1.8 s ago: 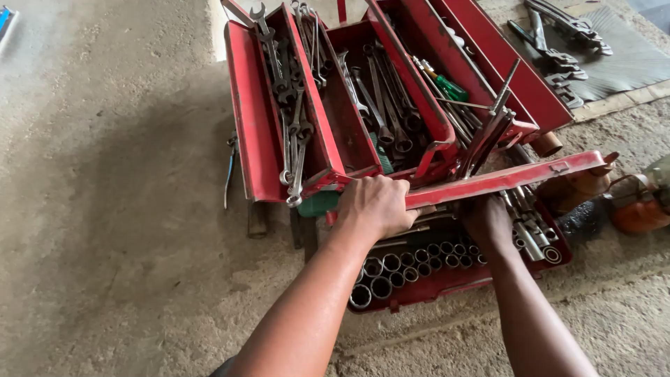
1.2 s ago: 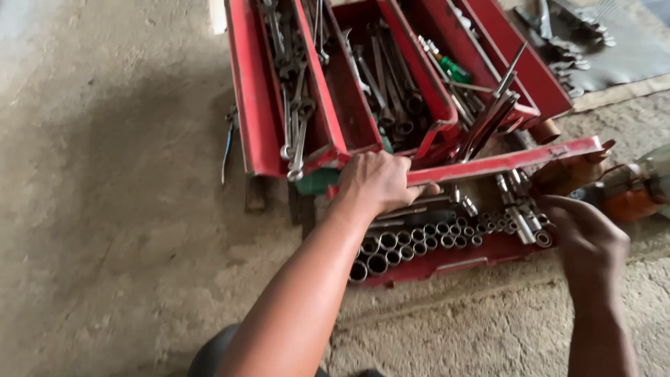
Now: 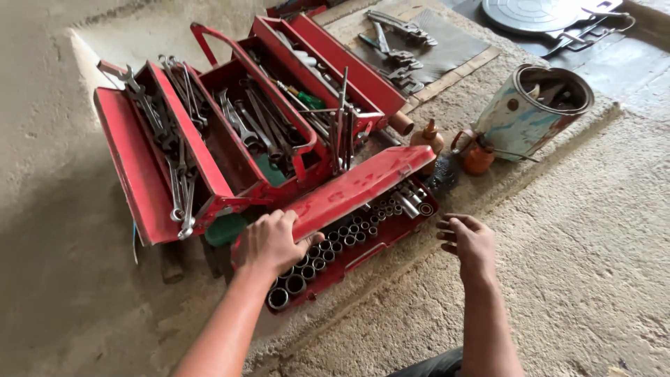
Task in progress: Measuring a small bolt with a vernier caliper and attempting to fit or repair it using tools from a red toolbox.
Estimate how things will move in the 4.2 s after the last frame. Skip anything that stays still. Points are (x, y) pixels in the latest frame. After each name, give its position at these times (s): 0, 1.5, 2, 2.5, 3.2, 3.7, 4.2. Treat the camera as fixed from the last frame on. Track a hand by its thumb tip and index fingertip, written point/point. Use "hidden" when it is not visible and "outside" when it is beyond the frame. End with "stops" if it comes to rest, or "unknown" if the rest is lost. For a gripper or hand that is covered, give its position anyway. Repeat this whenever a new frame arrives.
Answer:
flat red socket set case: (340, 220) (348, 219) (347, 220) (351, 218) (349, 233) stops
left hand: (325, 240)/(291, 227) (335, 265)/(308, 242) (326, 253)/(305, 235) (323, 253)/(304, 230) (338, 291)/(316, 251) (317, 297)/(323, 257) (310, 284)/(326, 255)
right hand: (454, 219)/(445, 215) (380, 267)/(377, 249) (384, 282)/(390, 282) (328, 314)/(325, 308) (346, 318)/(357, 323) (351, 312)/(362, 318) (336, 311)/(325, 301)

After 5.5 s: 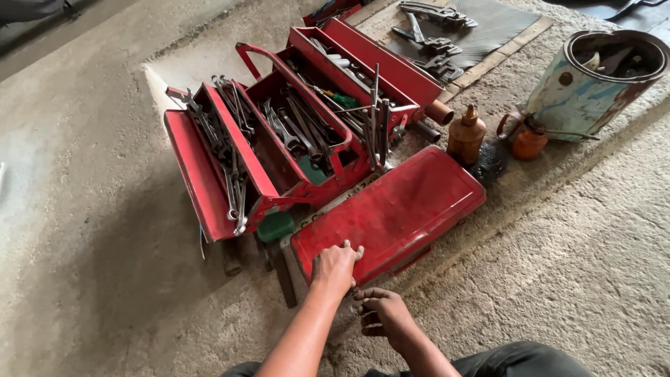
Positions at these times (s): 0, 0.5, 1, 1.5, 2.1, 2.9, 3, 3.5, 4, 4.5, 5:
left hand: (355, 257)/(360, 248) (351, 283)/(364, 249) (351, 284)/(363, 247) (353, 285)/(363, 247) (356, 286)/(363, 248) (355, 295)/(360, 247) (355, 294)/(363, 247) (361, 252)/(398, 228) (360, 254)/(402, 227) (360, 256)/(402, 227) (388, 292)/(399, 231)
right hand: (366, 301)/(357, 299) (358, 291)/(359, 300) (360, 288)/(361, 301) (362, 295)/(364, 306) (359, 290)/(362, 307) (370, 296)/(379, 303) (389, 283)/(397, 278) (482, 231)/(476, 214) (477, 233)/(471, 213) (476, 218)/(472, 223) (482, 215)/(474, 220)

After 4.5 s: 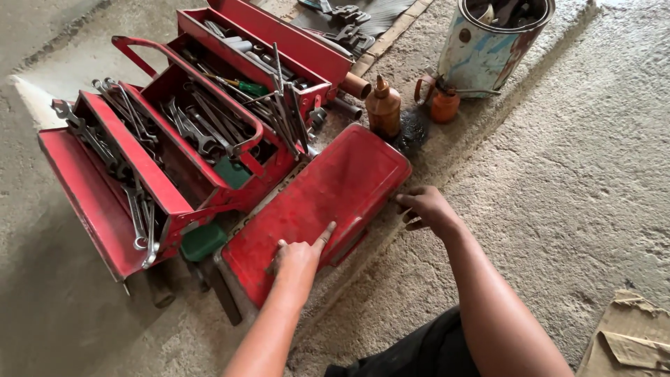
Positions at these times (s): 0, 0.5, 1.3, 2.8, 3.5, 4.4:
flat red socket set case: (316, 213) (326, 218) (336, 215) (328, 214) (331, 212) (267, 249)
left hand: (293, 258)/(330, 220) (325, 290)/(326, 225) (321, 279)/(328, 222) (313, 274)/(327, 223) (319, 291)/(320, 237) (263, 323)/(240, 296)
right hand: (400, 196)/(399, 201) (405, 193)/(399, 198) (409, 190)/(406, 203) (409, 201)/(412, 206) (405, 200)/(399, 207) (407, 206)/(398, 208)

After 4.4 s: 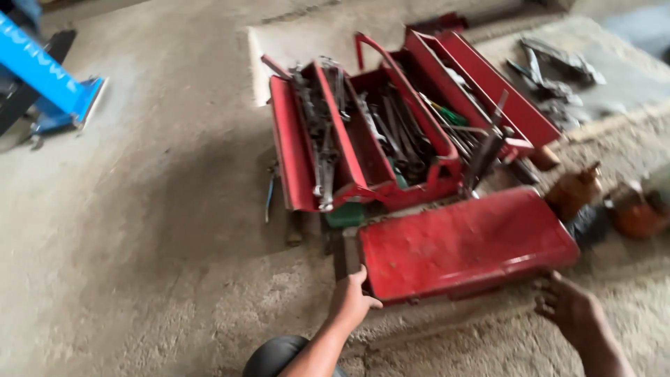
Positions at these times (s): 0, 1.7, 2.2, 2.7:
flat red socket set case: (466, 246) hidden hidden (204, 301)

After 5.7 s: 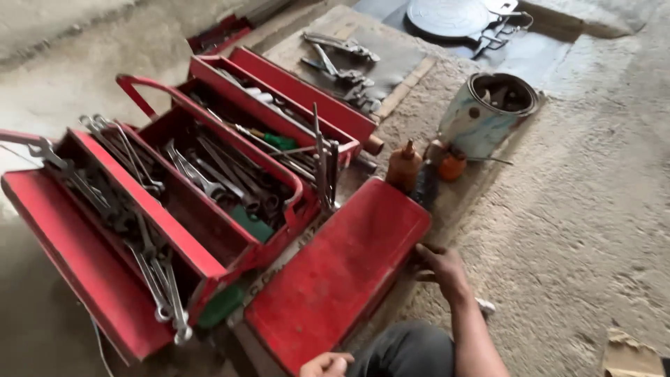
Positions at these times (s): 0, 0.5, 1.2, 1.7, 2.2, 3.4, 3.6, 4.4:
flat red socket set case: (337, 274) (341, 271) (353, 274) (350, 278) (338, 284) (336, 280) (328, 286) (326, 282)
right hand: (421, 245)/(413, 250) (416, 247)/(414, 253) (408, 267)/(411, 271) (349, 335)/(365, 328) (356, 332)/(350, 336) (350, 347)/(356, 345) (347, 340)/(371, 326) (348, 348)/(353, 338)

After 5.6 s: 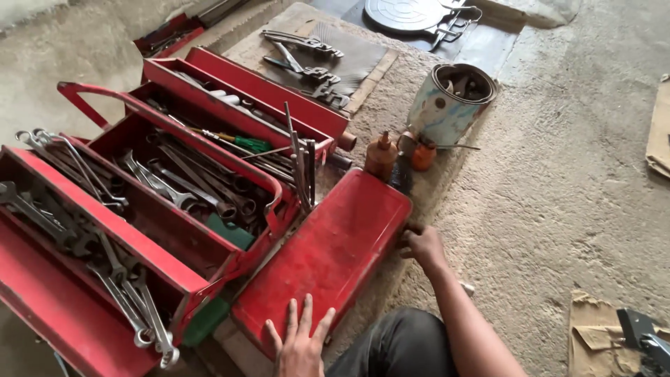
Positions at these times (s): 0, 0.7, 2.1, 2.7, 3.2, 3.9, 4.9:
flat red socket set case: (325, 260) (327, 262) (313, 240) (307, 244) (326, 259) (329, 259) (339, 252)
loose chrome socket: (467, 288) (467, 288) (407, 199) hidden hidden hidden hidden
left hand: (312, 350)/(332, 304) (316, 347)/(334, 304) (254, 289)/(249, 256) (263, 295)/(256, 260) (300, 332)/(299, 285) (325, 360)/(329, 309) (336, 333)/(341, 313)
right hand: (407, 231)/(402, 224) (403, 226)/(404, 227) (405, 209)/(407, 203) (395, 187)/(395, 182) (433, 227)/(432, 221) (419, 238)/(417, 225) (395, 227)/(409, 196)

